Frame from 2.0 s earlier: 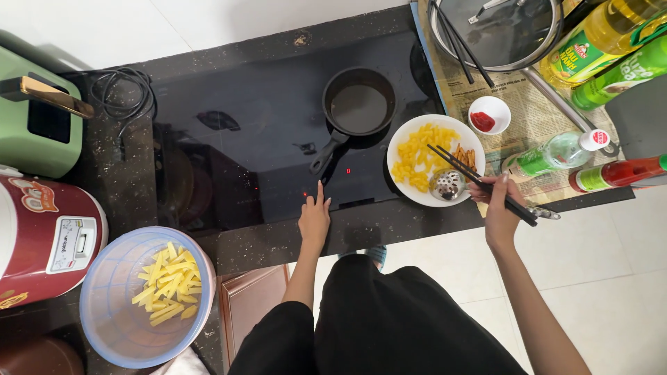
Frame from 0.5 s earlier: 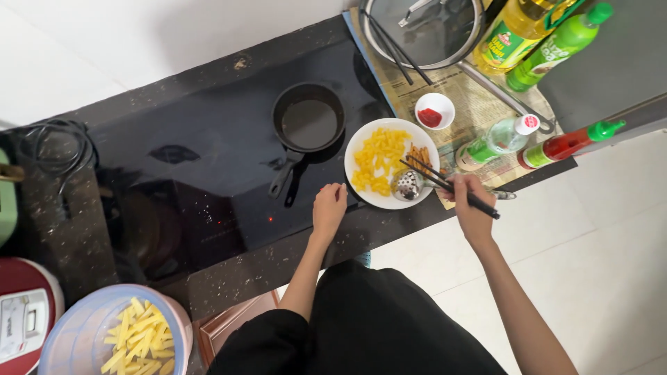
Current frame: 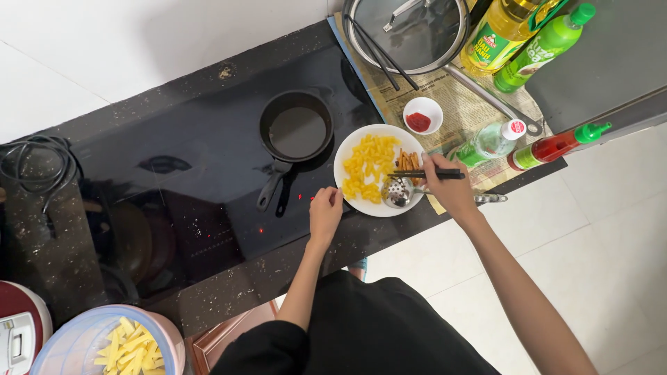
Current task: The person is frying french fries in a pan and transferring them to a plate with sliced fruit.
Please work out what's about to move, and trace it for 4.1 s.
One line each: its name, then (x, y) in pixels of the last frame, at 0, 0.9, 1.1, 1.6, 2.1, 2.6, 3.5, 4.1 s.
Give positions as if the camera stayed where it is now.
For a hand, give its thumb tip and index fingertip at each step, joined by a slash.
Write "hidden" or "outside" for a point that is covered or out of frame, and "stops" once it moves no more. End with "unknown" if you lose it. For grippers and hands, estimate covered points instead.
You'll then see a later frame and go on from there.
pair of black chopsticks: (427, 174) (441, 174) (431, 174) (425, 171) (445, 163) (424, 190) (433, 184) (460, 184)
right hand: (423, 159)/(423, 171) (440, 159)/(440, 171) (426, 158)/(426, 169) (421, 150)/(424, 164) (450, 142)/(439, 159) (420, 186)/(421, 187) (439, 175)/(430, 183) (477, 173)/(459, 180)

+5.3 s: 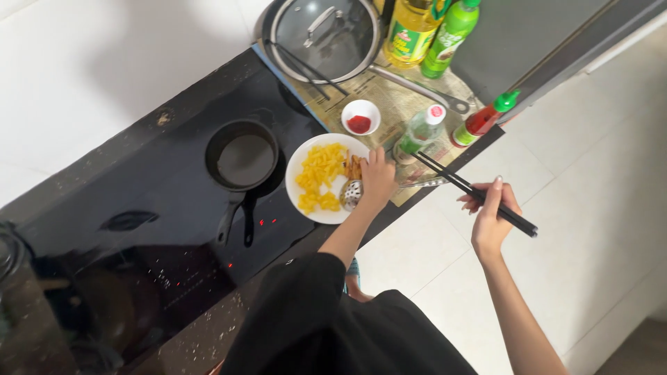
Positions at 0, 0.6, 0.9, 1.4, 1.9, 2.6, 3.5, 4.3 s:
pair of black chopsticks: (474, 193) (490, 200) (470, 205) (409, 192) (411, 181) (411, 152) (431, 135) (354, 131)
small bunch of yellow fries: hidden hidden hidden hidden hidden (368, 154) (356, 138) (299, 139)
left hand: (390, 178)/(389, 171) (383, 174)/(376, 168) (373, 168)/(360, 168) (328, 176)/(323, 175) (322, 180)/(319, 180) (319, 181)/(316, 182) (312, 184)/(310, 185) (305, 184)/(304, 184)
right hand: (500, 180)/(477, 189) (516, 187)/(491, 198) (493, 190)/(470, 200) (400, 202)/(401, 196) (404, 197)/(406, 187) (399, 144)/(410, 149) (451, 110)/(432, 129) (345, 126)/(347, 132)

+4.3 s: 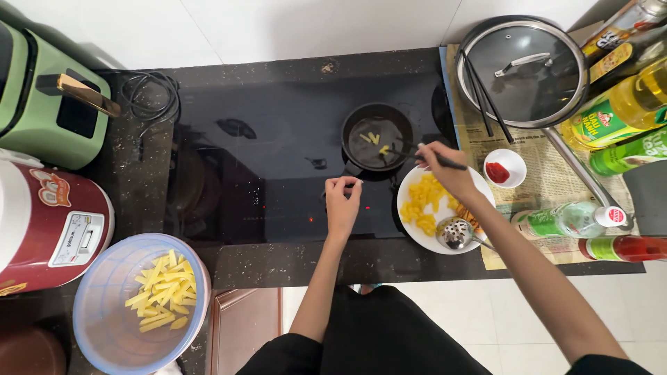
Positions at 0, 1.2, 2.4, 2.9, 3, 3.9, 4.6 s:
pair of black chopsticks: (427, 158) (428, 162) (474, 193) (463, 216) (460, 213) (465, 201) (463, 177)
small bunch of yellow fries: (374, 142) (389, 149) (372, 132) stops
right hand: (422, 149)/(419, 155) (429, 153)/(435, 161) (495, 187)/(476, 188) (476, 213)/(466, 212) (471, 209)/(460, 208) (487, 196)/(466, 199) (463, 161)/(449, 165)

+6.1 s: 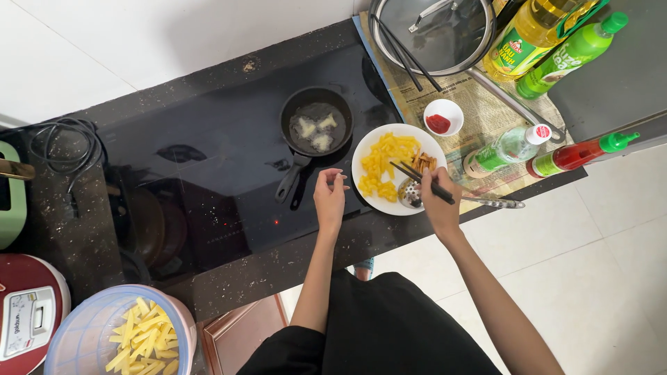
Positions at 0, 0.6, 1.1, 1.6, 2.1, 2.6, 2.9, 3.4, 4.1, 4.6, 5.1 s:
pair of black chopsticks: (423, 181) (443, 161) (419, 140) (443, 179) (434, 182) (426, 185) (430, 188) (431, 187) (373, 148) (356, 146) (370, 145)
yellow french fry: hidden (380, 145) (343, 133) stops
yellow french fry: hidden hidden hidden hidden hidden hidden hidden (392, 166) (312, 141) stops
right hand: (425, 171)/(427, 183) (465, 148)/(446, 159) (420, 126)/(410, 136) (440, 173)/(434, 175) (427, 178)/(427, 178) (421, 179)/(418, 182) (428, 179)/(422, 184) (436, 178)/(433, 190) (368, 140)/(362, 148) (347, 141)/(354, 146) (367, 136)/(371, 144)

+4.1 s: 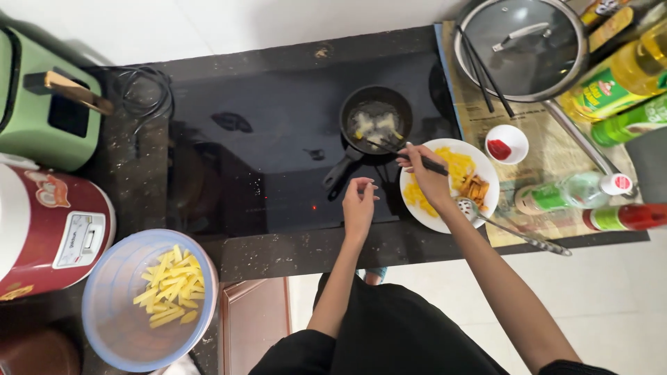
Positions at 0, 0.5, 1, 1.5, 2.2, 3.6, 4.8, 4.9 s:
pair of black chopsticks: (413, 155) (397, 150) (411, 151) (407, 155) (403, 156) (436, 172) (469, 216) (469, 217)
right hand: (411, 147)/(402, 153) (390, 143)/(395, 150) (410, 142)/(412, 151) (404, 148)/(407, 153) (399, 154)/(403, 155) (441, 166)/(436, 169) (470, 208)/(473, 216) (473, 209)/(474, 218)

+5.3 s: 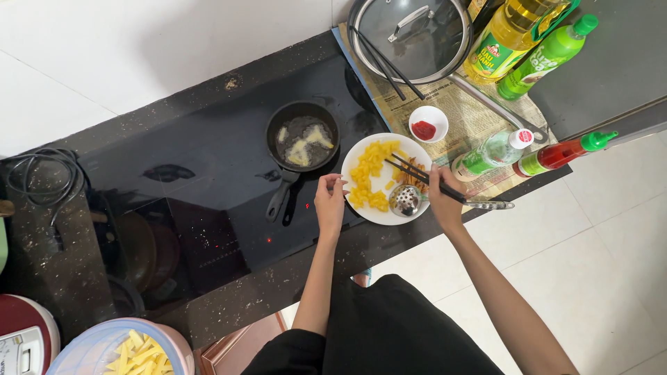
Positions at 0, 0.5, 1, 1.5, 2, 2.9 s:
pair of black chopsticks: (426, 178) (443, 179) (391, 140) (432, 144) (415, 165) (419, 171)
yellow french fry: hidden (381, 156) (335, 130) hidden hidden hidden
right hand: (433, 167)/(432, 178) (463, 173)/(449, 178) (402, 124)/(385, 132) (438, 131)/(435, 138) (423, 155)/(421, 164) (442, 164)/(423, 169)

